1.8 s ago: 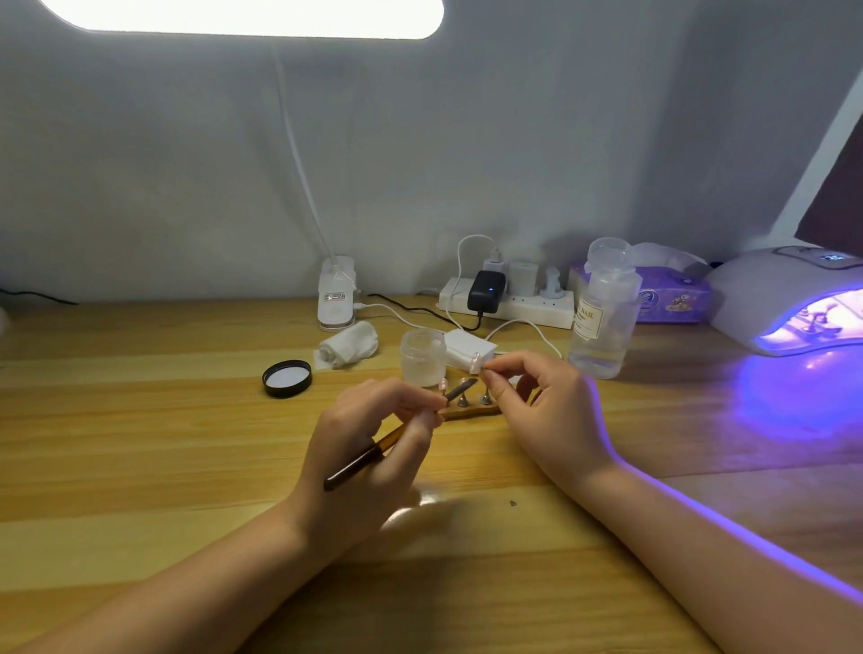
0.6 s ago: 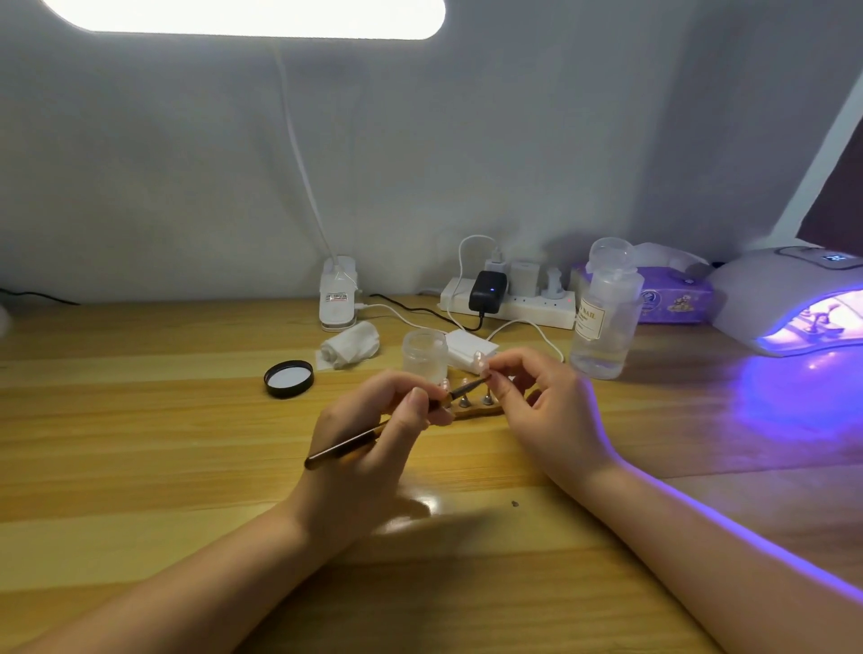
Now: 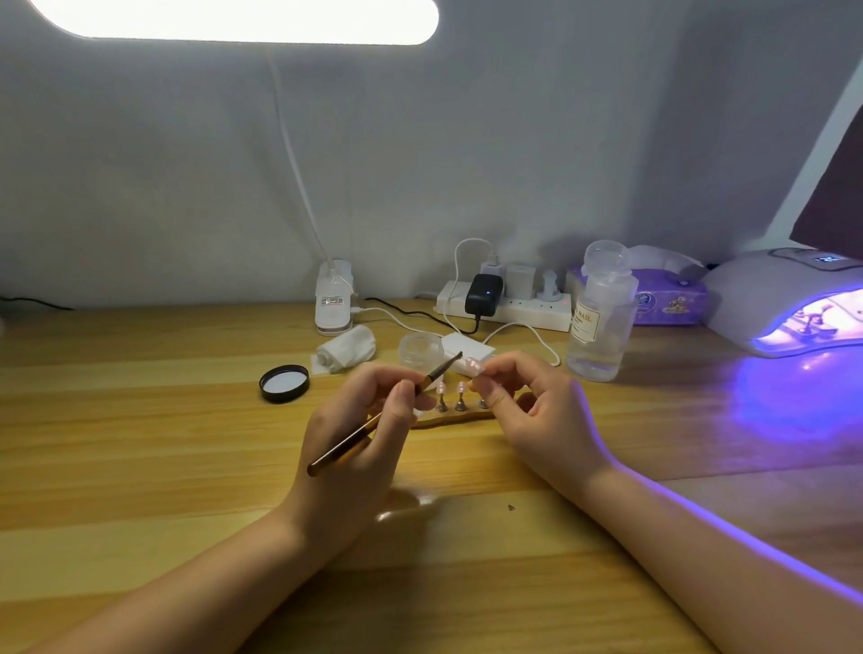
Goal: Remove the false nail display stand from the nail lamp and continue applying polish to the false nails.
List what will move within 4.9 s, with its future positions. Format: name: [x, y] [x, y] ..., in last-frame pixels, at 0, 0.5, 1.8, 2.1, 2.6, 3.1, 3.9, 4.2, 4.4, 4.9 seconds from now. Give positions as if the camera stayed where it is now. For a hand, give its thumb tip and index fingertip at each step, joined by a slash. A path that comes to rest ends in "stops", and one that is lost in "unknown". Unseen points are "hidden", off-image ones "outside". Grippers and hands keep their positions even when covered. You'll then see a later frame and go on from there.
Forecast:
brown nail brush: [382, 417] [380, 427] [391, 428] [380, 435] [381, 428] [381, 423] [386, 425] [397, 427] [390, 435] [404, 437]
left hand: [406, 384]/[427, 381] [411, 394]/[432, 390] [424, 397]/[442, 384] [415, 398]/[433, 398] [415, 397]/[435, 394] [411, 392]/[431, 388] [418, 398]/[438, 390] [429, 403]/[444, 384] [423, 403]/[444, 395] [440, 406]/[452, 403]

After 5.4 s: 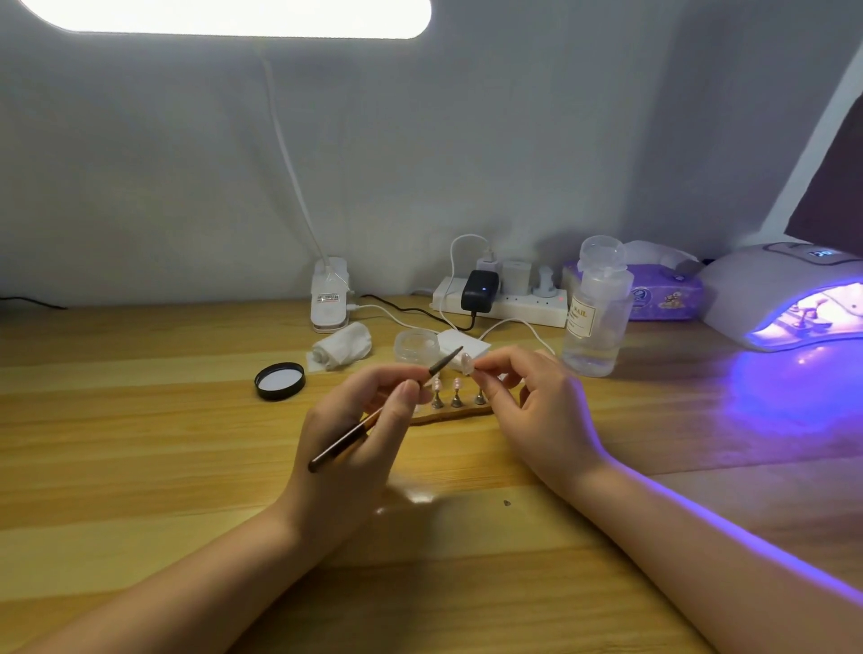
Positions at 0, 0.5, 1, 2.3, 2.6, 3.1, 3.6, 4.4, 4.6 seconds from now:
brown nail brush: [379, 414] [375, 422] [371, 411] [369, 415] [370, 421] [378, 395] [391, 398] [394, 403] [400, 402]
false nail on metal peg: [467, 364] [472, 359] [468, 362] [465, 364] [469, 362] [474, 357] [453, 371] [443, 412] [441, 413]
false nail on metal peg: [437, 394] [437, 394] [437, 394] [437, 394] [437, 394] [437, 394] [440, 395] [457, 400] [456, 405]
left hand: [416, 385]/[430, 373] [410, 392]/[434, 384] [404, 382]/[421, 373] [402, 380]/[426, 376] [405, 385]/[431, 382] [417, 383]/[417, 369] [413, 412]/[422, 367] [425, 419]/[428, 366] [427, 427]/[433, 368]
right hand: [480, 374]/[472, 362] [481, 374]/[472, 363] [475, 377]/[470, 366] [475, 377]/[469, 367] [477, 375]/[471, 365] [479, 371]/[475, 359] [454, 385]/[449, 383] [439, 424]/[446, 422] [467, 392]/[470, 379]

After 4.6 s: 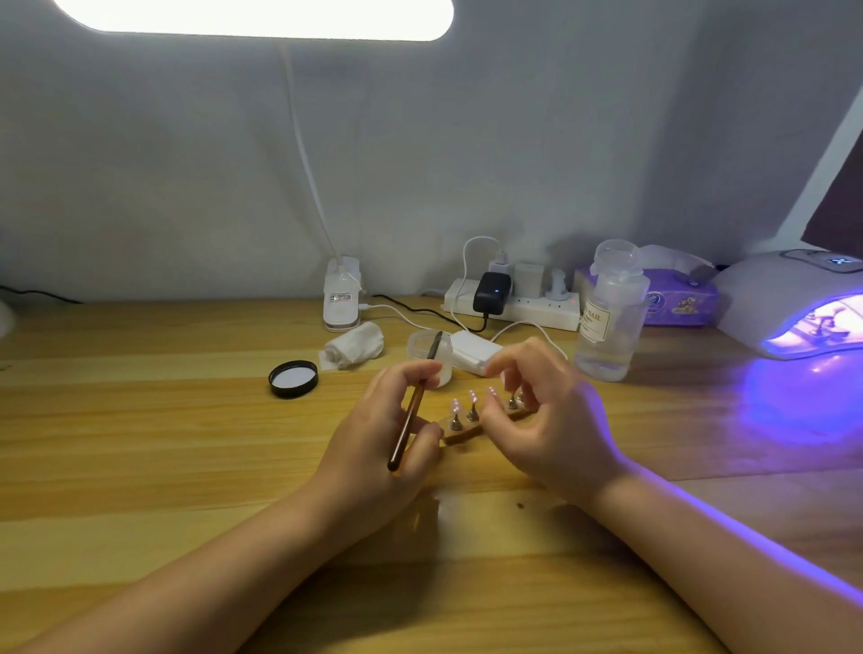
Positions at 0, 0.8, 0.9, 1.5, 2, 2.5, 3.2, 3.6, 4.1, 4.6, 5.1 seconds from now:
brown nail brush: [415, 402] [420, 408] [421, 408] [420, 410] [408, 420] [415, 430] [392, 428] [386, 422] [398, 424] stops
wooden nail display stand: [479, 426] [467, 430] [466, 430] [466, 429] [478, 407] stops
false nail on metal peg: [456, 414] [455, 412] [455, 413] [455, 412] [451, 395] stops
false nail on metal peg: [473, 406] [473, 400] [473, 401] [473, 403] [481, 379] [480, 373] stops
left hand: [442, 427]/[449, 369] [448, 435]/[456, 370] [448, 434]/[456, 371] [449, 433]/[457, 373] [448, 406]/[452, 393] [449, 407]/[456, 385] [429, 401]/[447, 394] [419, 389]/[441, 385] [432, 398]/[449, 384] stops
right hand: [482, 393]/[485, 380] [465, 405]/[471, 404] [465, 403]/[467, 401] [471, 402]/[470, 402] [480, 394]/[477, 389] [485, 385]/[477, 370] stops

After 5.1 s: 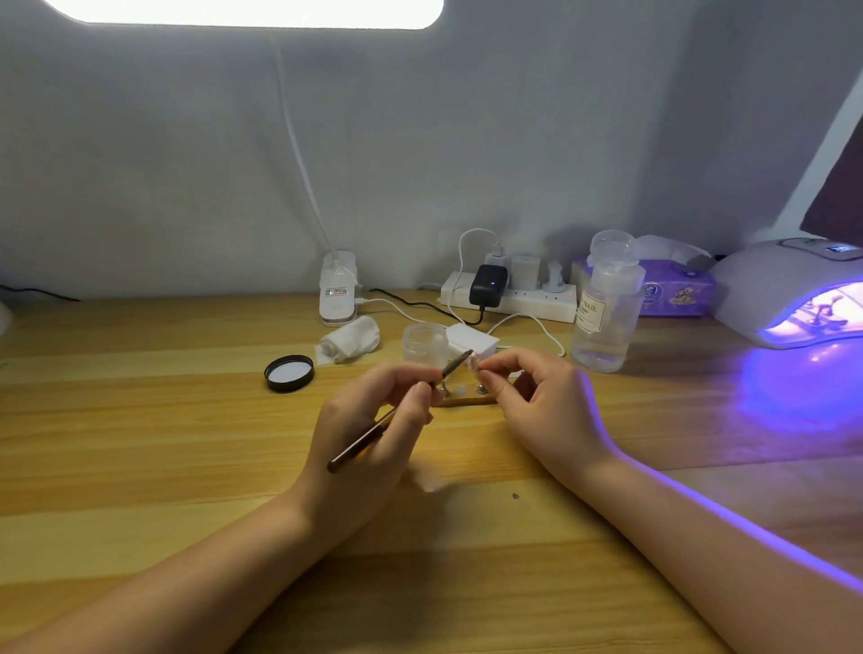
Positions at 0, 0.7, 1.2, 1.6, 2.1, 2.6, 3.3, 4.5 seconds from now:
left hand: [426, 386]/[444, 370] [438, 397]/[456, 382] [423, 386]/[444, 370] [417, 382]/[442, 378] [412, 376]/[437, 368] [419, 384]/[447, 381] [409, 377]/[434, 370] [418, 382]/[446, 376]

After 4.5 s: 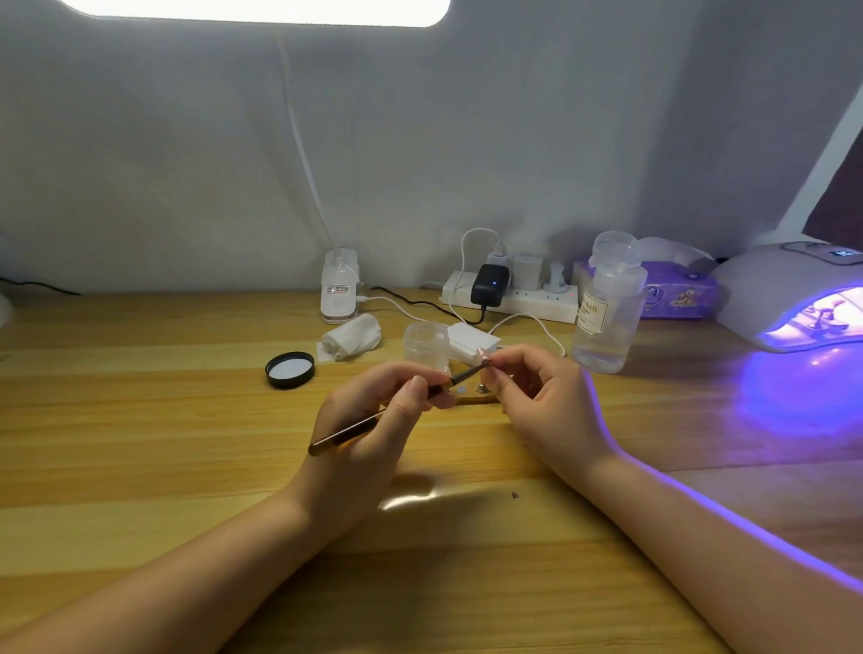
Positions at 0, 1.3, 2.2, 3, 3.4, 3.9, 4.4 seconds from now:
brown nail brush: [387, 413] [388, 416] [405, 419] [399, 418] [408, 419] [409, 417] [399, 408]
left hand: [420, 380]/[448, 374] [422, 386]/[442, 381] [435, 397]/[456, 384] [430, 392]/[452, 378] [439, 397]/[461, 380] [440, 396]/[457, 379] [432, 383]/[450, 368]

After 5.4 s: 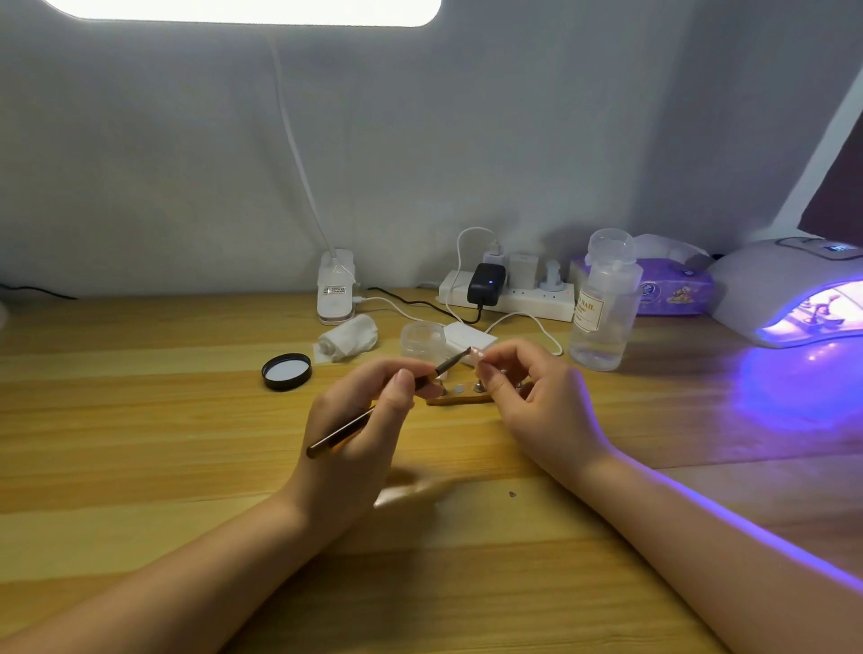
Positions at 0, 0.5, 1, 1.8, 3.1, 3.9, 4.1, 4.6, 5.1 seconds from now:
brown nail brush: [378, 410] [386, 418] [387, 410] [384, 408] [420, 388] [408, 414] [407, 412] [403, 407] [401, 409]
false nail on metal peg: [476, 355] [473, 360] [471, 360] [475, 357] [473, 373] [474, 358] stops
left hand: [406, 372]/[434, 366] [418, 383]/[446, 378] [420, 383]/[444, 369] [423, 378]/[439, 373] [451, 423]/[453, 352] [433, 391]/[447, 360] [431, 390]/[448, 368] [428, 385]/[448, 365] [425, 385]/[448, 369]
right hand: [481, 371]/[473, 358] [482, 373]/[475, 366] [480, 370]/[475, 359] [485, 367]/[482, 358] [471, 380]/[475, 384] [483, 366]/[480, 360] stops

